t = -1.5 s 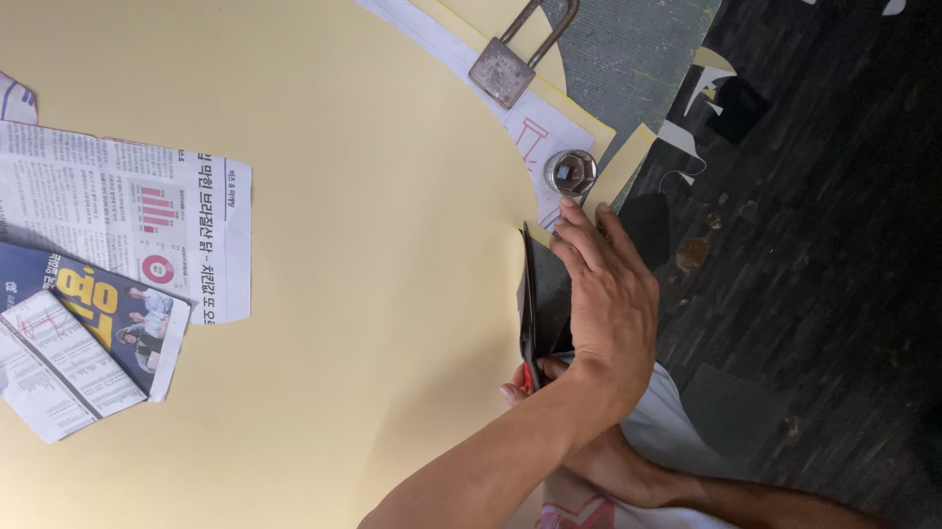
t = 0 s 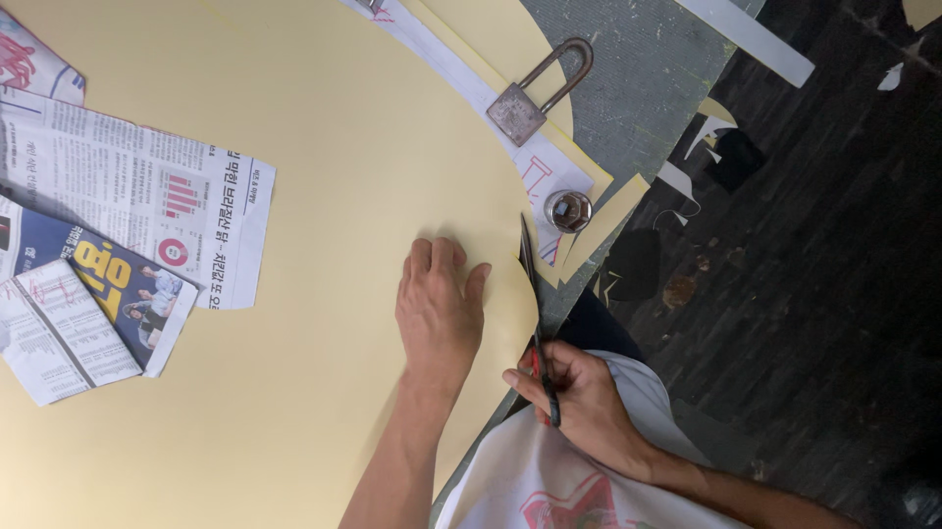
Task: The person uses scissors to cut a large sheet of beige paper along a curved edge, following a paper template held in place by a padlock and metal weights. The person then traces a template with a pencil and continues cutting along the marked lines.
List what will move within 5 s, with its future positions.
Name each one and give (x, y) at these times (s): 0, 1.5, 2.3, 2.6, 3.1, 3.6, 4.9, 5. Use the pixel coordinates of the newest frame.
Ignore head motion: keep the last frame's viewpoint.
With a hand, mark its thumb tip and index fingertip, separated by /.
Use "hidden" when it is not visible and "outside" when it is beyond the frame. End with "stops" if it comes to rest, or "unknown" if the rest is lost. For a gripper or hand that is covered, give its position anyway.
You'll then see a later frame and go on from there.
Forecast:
scissors with red and black handles: (536, 316) (550, 277) (553, 248) (551, 240) (550, 230) (549, 221) (538, 192) (540, 193)
left hand: (484, 273)/(459, 261) (480, 273)/(458, 279) (482, 269)/(462, 275) (482, 270)/(462, 277) (482, 272)/(462, 277) (484, 276)/(466, 280) (489, 282)/(470, 283) (490, 284)/(472, 287)
right hand: (512, 380)/(526, 384) (541, 345)/(554, 346) (552, 318)/(568, 315) (550, 312)/(566, 306) (552, 304)/(571, 300) (554, 295)/(571, 292) (547, 266)/(567, 260) (547, 267)/(569, 262)

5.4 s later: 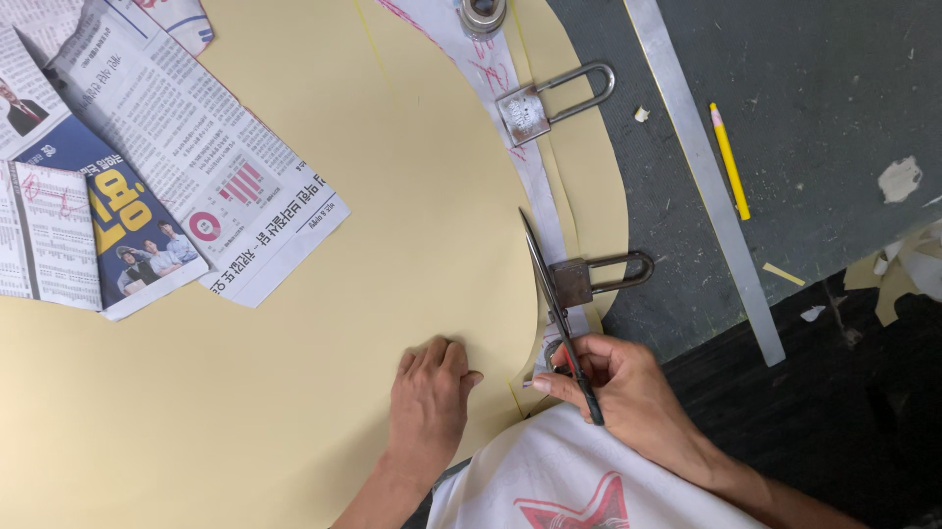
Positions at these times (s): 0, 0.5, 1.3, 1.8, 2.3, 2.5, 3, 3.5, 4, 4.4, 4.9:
scissors with red and black handles: (558, 310) (555, 296) (554, 263) (549, 246) (549, 230) (543, 213) (542, 194) (534, 169) (525, 141) (517, 116) (503, 93)
right hand: (541, 384)/(558, 382) (539, 368)/(552, 358) (545, 335)/(556, 325) (541, 320)/(554, 313) (545, 307)/(557, 299) (545, 292)/(554, 278) (547, 272)/(562, 261) (540, 248)/(554, 239) (537, 222)/(556, 204) (538, 201)/(553, 181) (530, 176)/(537, 153)

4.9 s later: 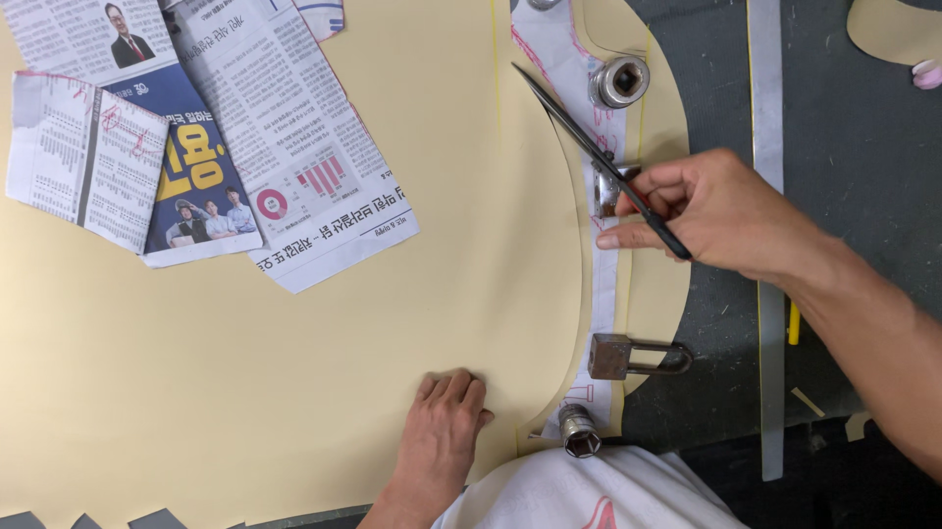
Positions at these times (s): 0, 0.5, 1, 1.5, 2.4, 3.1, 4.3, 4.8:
scissors with red and black handles: (603, 162) (596, 136) (597, 126) (636, 162) (504, 145) (498, 122) (496, 37) outside
large beige sheet: (316, 316) (316, 316) (316, 316) (294, 310) (261, 298) (257, 295) (255, 295) (236, 289)
left hand: (483, 412)/(477, 401) (483, 410)/(478, 397) (495, 426)/(478, 387) (450, 382)/(439, 363) (383, 361)/(351, 341) (383, 357)/(353, 339) (391, 356)/(356, 333) (481, 226)/(459, 196)
right hand: (608, 246)/(617, 224) (603, 223)/(615, 195) (602, 210)/(614, 187) (610, 248)/(624, 238) (469, 207)/(482, 210) (463, 188)/(474, 189) (458, 111)/(474, 118) outside

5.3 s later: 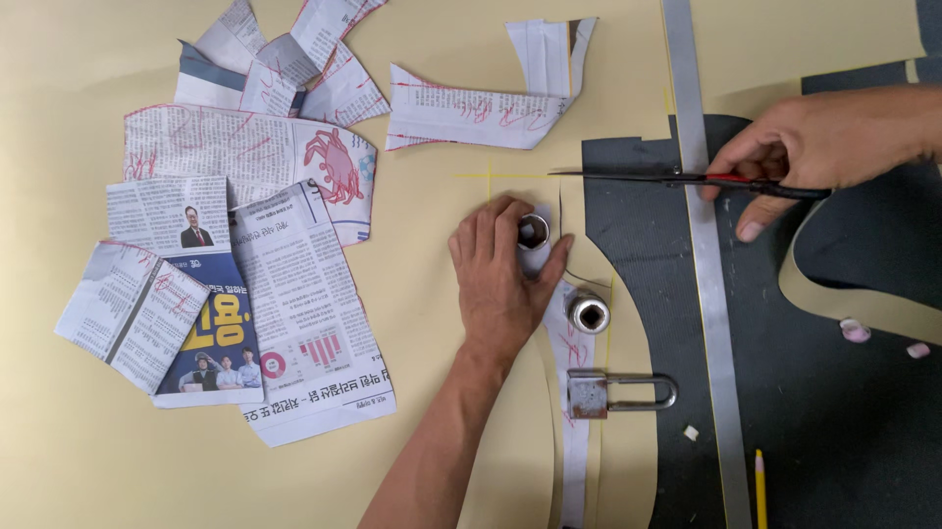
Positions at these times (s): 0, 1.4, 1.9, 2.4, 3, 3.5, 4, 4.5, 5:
scissors with red and black handles: (677, 178) (639, 160) (616, 151) (861, 336) (896, 380) (905, 365) (921, 468) stops
rusty brown padlock: outside outside outside outside outside outside outside (576, 512) (661, 510)
silver padlock: (589, 394) (589, 394) (589, 394) (589, 394) (589, 394) (589, 394) (589, 394) (589, 394) (615, 390)
stepped metal socket weight: (589, 313) (589, 313) (589, 313) (589, 313) (589, 313) (589, 313) (610, 295) (692, 300) (711, 359)
metal socket weight: (531, 232) (531, 232) (531, 232) (566, 197) (687, 235) (718, 292) stops
left hand: (567, 240)/(527, 202) (584, 227)/(540, 194) (574, 212)/(532, 178) (572, 206)/(574, 160) (677, 236)/(684, 174) (659, 234)/(656, 177) (582, 289)/(619, 245) (679, 304)/(702, 284) (599, 379)/(607, 351)
right hand: (744, 239)/(726, 201) (705, 225)/(701, 185) (659, 227)/(666, 176) (813, 401)/(881, 328) (839, 418)/(923, 377) (847, 405)/(931, 360) (668, 479)/(697, 427) (565, 502)/(560, 464) (636, 466)/(669, 431)

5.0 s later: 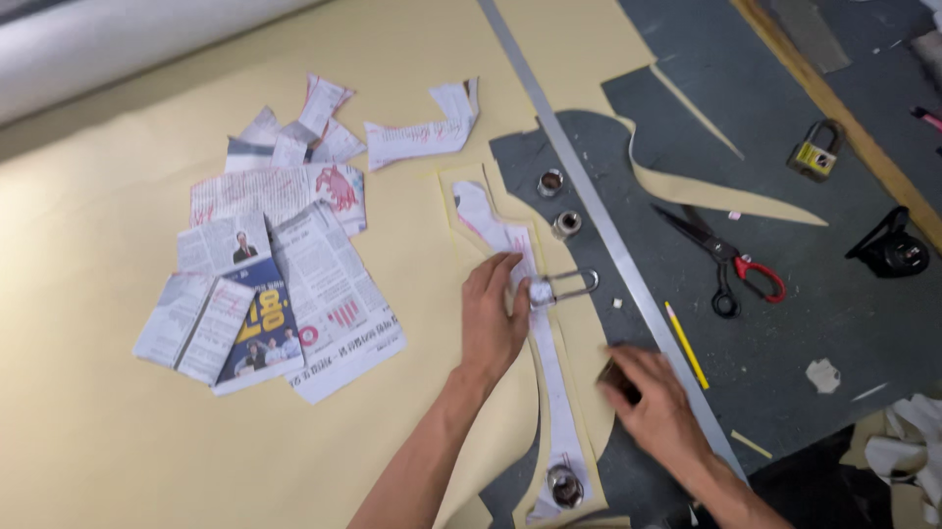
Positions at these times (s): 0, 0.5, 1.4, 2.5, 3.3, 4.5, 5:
rusty brown padlock: (618, 381) (648, 358) stops
silver padlock: (539, 291) (545, 297) (585, 273) stops
metal socket weight: (565, 486) (568, 488) (628, 373) stops
yellow pencil: (686, 345) (686, 345) (717, 333) (739, 353) (614, 422) (506, 461) (514, 447)
long curved white paper template: (545, 341) (545, 341) (558, 383) (543, 262) (423, 335) (464, 335) (461, 338)
narrow curved beige cut-out piece: (556, 341) (556, 341) (571, 383) (690, 370) (385, 367) stops
left hand: (524, 283)/(517, 257) (542, 322)/(539, 291) (585, 320)/(588, 301) (608, 341)/(584, 326) (349, 378)/(335, 361) (473, 475)/(455, 426) (474, 476)/(453, 426)
right hand: (602, 386)/(608, 344) (578, 516)/(545, 502) (701, 331)/(700, 315) (736, 358)/(736, 323) (613, 419)/(604, 371) (485, 463)/(466, 450) (491, 451)/(478, 441)

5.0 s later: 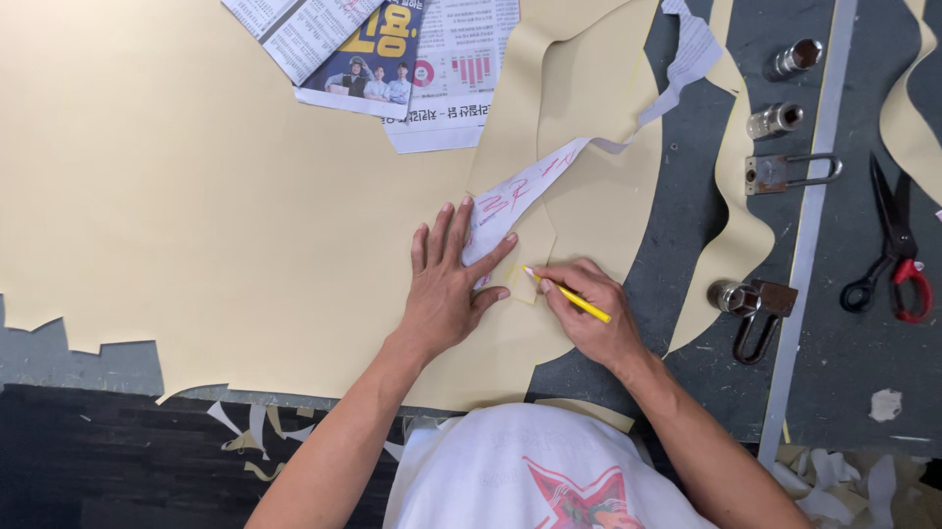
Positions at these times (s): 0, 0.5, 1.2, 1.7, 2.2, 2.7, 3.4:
yellow pencil: (571, 295) (575, 297) (551, 265) (562, 261) (571, 265) (683, 113) (776, 176)
long curved white paper template: (577, 148) (576, 150) (573, 158) (571, 158) (569, 159) (555, 126) (613, 191)
left hand: (508, 295)/(515, 238) (507, 298)/(513, 238) (504, 302)/(502, 222) (504, 303)/(501, 223) (502, 302)/(500, 220) (502, 321)/(498, 265) (539, 266)/(531, 206)
right hand: (545, 286)/(537, 269) (548, 286)/(545, 275) (528, 258)/(519, 236) (535, 254)/(527, 235) (543, 259)/(541, 247) (636, 94)/(688, 66) (748, 135)/(731, 113)

